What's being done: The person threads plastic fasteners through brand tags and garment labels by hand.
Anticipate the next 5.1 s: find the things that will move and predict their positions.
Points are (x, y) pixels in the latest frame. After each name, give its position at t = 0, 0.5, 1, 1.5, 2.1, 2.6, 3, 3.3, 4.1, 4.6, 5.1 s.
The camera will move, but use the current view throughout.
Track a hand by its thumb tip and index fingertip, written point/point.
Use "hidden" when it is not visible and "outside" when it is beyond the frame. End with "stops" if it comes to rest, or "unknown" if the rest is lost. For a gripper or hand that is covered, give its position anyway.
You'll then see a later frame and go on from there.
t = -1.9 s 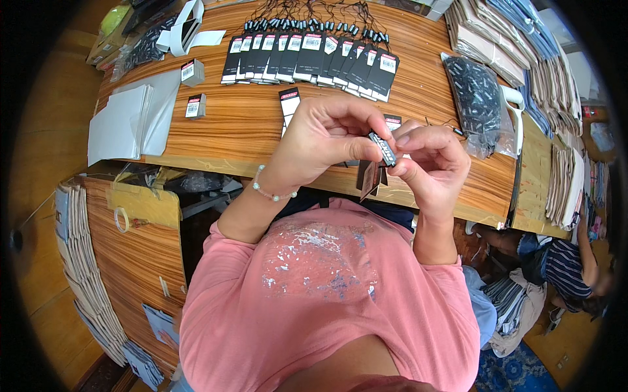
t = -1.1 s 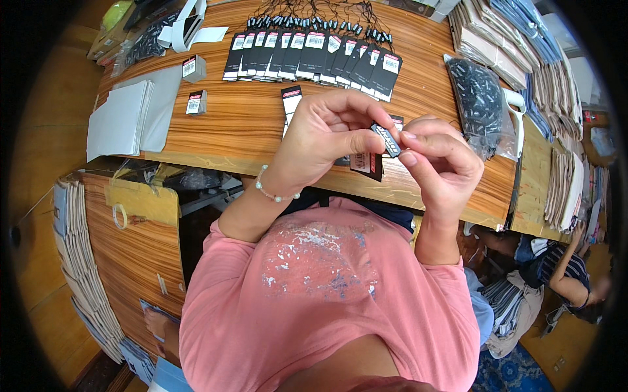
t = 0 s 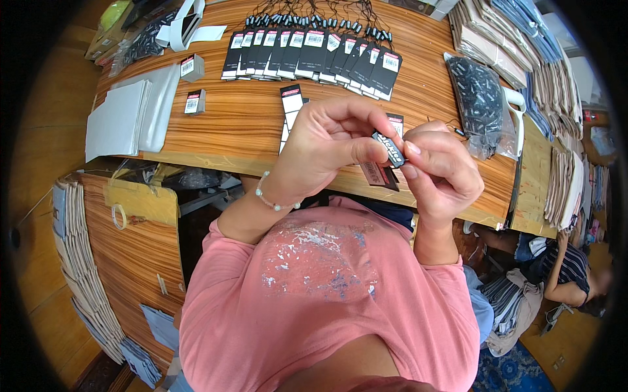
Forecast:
black hang tag set with string fastener: (379, 174) (381, 185) (371, 174) (376, 173) (369, 169) (375, 168) (378, 162) (368, 153) (358, 161) (386, 144) (389, 152)
left hand: (381, 150)/(388, 128) (391, 179)/(387, 149) (387, 154)/(388, 130) (387, 146)/(394, 125) (388, 143)/(395, 124) (389, 141)/(393, 120) (393, 134)/(395, 111) (372, 130)/(376, 105) (383, 133)/(388, 112) (382, 130)/(384, 102) (380, 132)/(378, 115)
right hand: (394, 164)/(406, 148) (397, 175)/(408, 167) (400, 159)/(410, 145) (399, 155)/(410, 141) (397, 150)/(409, 137) (398, 144)/(408, 136) (424, 145)/(423, 130) (429, 152)/(422, 140) (412, 155)/(415, 144) (397, 145)/(401, 135) (405, 142)/(413, 129)

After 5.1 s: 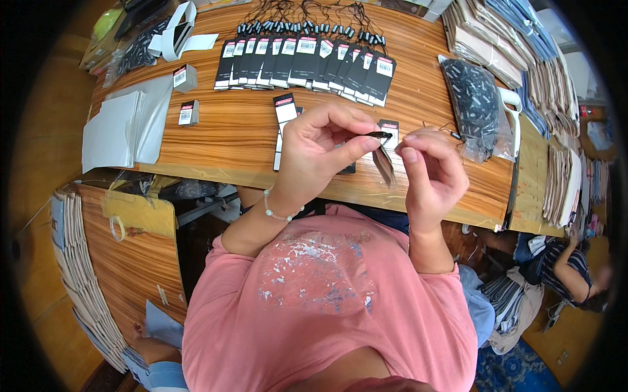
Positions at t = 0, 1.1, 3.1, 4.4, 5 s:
black hang tag set with string fastener: (384, 165) (361, 172) (368, 181) (365, 182) (362, 182)
left hand: (374, 145)/(371, 127) (365, 142)/(373, 133) (382, 162)/(387, 156) stops
right hand: (400, 153)/(408, 140) (393, 150)/(394, 145) (392, 163)/(400, 157) stops

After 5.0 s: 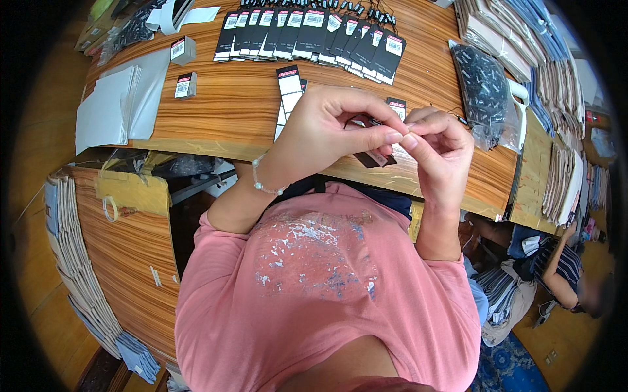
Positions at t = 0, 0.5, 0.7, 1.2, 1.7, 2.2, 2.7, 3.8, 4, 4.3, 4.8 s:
black hang tag set with string fastener: (373, 157) (375, 156) (367, 162) (367, 155) (386, 113) (390, 120) (381, 137) (378, 145) (369, 141) (362, 173) (368, 100)
left hand: (394, 136)/(400, 129) (387, 146)/(397, 137) (385, 146)/(395, 137) (388, 135)/(398, 130) (388, 111)/(395, 102) (390, 112)/(397, 98) (390, 115)/(390, 100) (380, 117)/(385, 96) (384, 122)/(397, 109) (369, 89)/(372, 69) (374, 76)/(365, 42)
right hand: (402, 140)/(410, 132) (402, 146)/(408, 144) (400, 147)/(406, 145) (405, 142)/(408, 139) (414, 129)/(415, 116) (403, 125)/(408, 115) (406, 121)/(406, 113) (397, 127)/(399, 123) (397, 125)/(394, 111) (394, 128)/(385, 132) (408, 25)/(396, 21)

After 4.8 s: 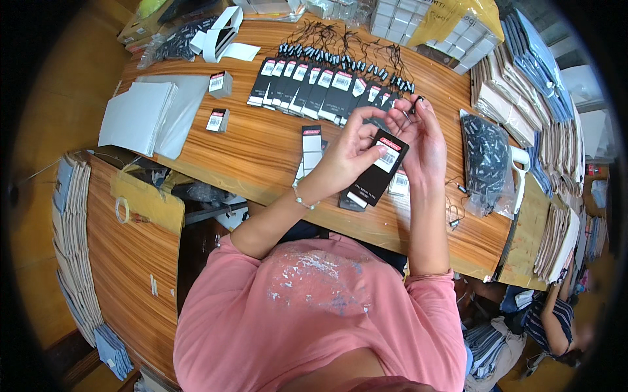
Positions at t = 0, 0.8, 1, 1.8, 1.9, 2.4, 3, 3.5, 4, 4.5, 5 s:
black hang tag set with string fastener: (378, 169) (351, 97) stops
black Dickies brand tag: (351, 199) (351, 199) (351, 199) (351, 199) (351, 199) (358, 180) (367, 195) (368, 195) (380, 212) (401, 222) (392, 230)
small barcode label: (399, 183) (399, 183) (399, 183) (399, 183) (399, 183) (408, 183) (399, 201) (379, 189) (392, 205) (413, 217) (403, 228)
black string fastener with plastic seal: (460, 187) (460, 187) (460, 187) (460, 187) (460, 187) (460, 187) (460, 187) (457, 188) (473, 191) (422, 186) (413, 198)
left hand: (385, 150)/(382, 117) (357, 79)/(356, 71) (352, 82)/(351, 70) (355, 143)/(353, 119) (358, 166)/(355, 138) (358, 176)/(353, 150) (361, 174)/(359, 167) (366, 184)/(369, 158) (378, 201)/(384, 182) (409, 214)/(417, 200) (400, 225)/(409, 212)
right hand: (422, 104)/(413, 99) (387, 47)/(386, 43) (384, 53)/(383, 50) (416, 146)/(416, 142) (406, 175)/(413, 162) (406, 181)/(414, 170) (396, 195)/(403, 187) (457, 191)/(457, 186) (478, 186)/(480, 183) (436, 181)/(426, 170) (459, 164)/(457, 156)

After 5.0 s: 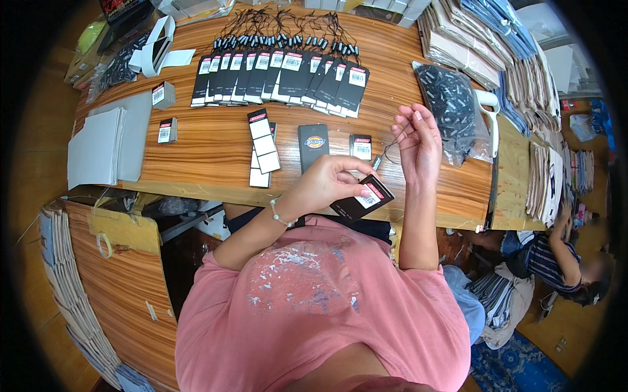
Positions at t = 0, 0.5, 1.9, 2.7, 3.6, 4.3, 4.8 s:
black Dickies brand tag: (361, 199) (338, 155) (335, 135) (344, 129) (331, 130) (332, 155) (343, 152)
small barcode label: (369, 194) (344, 146) (348, 129) hidden hidden (342, 153) (350, 157)
black string fastener with plastic seal: (379, 161) (404, 136) (349, 147) (354, 156) (361, 137) (366, 134) (359, 151)
left hand: (369, 191)/(375, 176) (337, 146)/(340, 124) (339, 138)/(340, 124) (336, 155)/(347, 141) (343, 164)/(349, 162) (332, 148)/(335, 132) (277, 116)/(260, 92)
right hand: (419, 114)/(415, 107) (429, 122)/(431, 109) (357, 133)/(369, 127) (358, 141)/(366, 114) (366, 129)/(365, 132) (393, 121)/(394, 96) (392, 141)/(398, 125)

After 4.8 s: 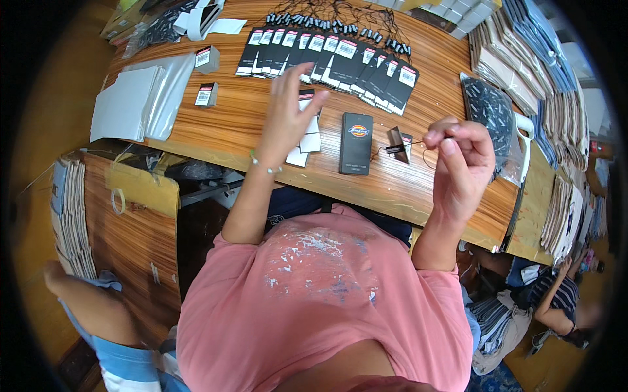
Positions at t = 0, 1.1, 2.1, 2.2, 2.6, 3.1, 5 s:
black Dickies brand tag: (396, 143) (372, 165) (366, 164) (366, 164) (370, 164) (367, 130) (379, 137)
black string fastener with plastic seal: (407, 146) (389, 165) (392, 150) (392, 150) (391, 150) (393, 128) (415, 108)
long white label with black and pink top: (309, 122) (341, 130) (391, 136) (393, 136) (295, 107) (374, 130) (377, 136)
left hand: (326, 98)/(312, 72) (339, 114)/(337, 97) (379, 152)/(381, 138) (379, 152)/(381, 138) (368, 150)/(379, 143) (364, 122)/(369, 115) (387, 138)/(398, 110)
right hand: (444, 142)/(452, 128) (397, 150)/(408, 128) (398, 138)/(414, 119) (397, 137)/(411, 115) (396, 129)/(389, 132) (432, 118)/(425, 119) (461, 101)/(450, 98)

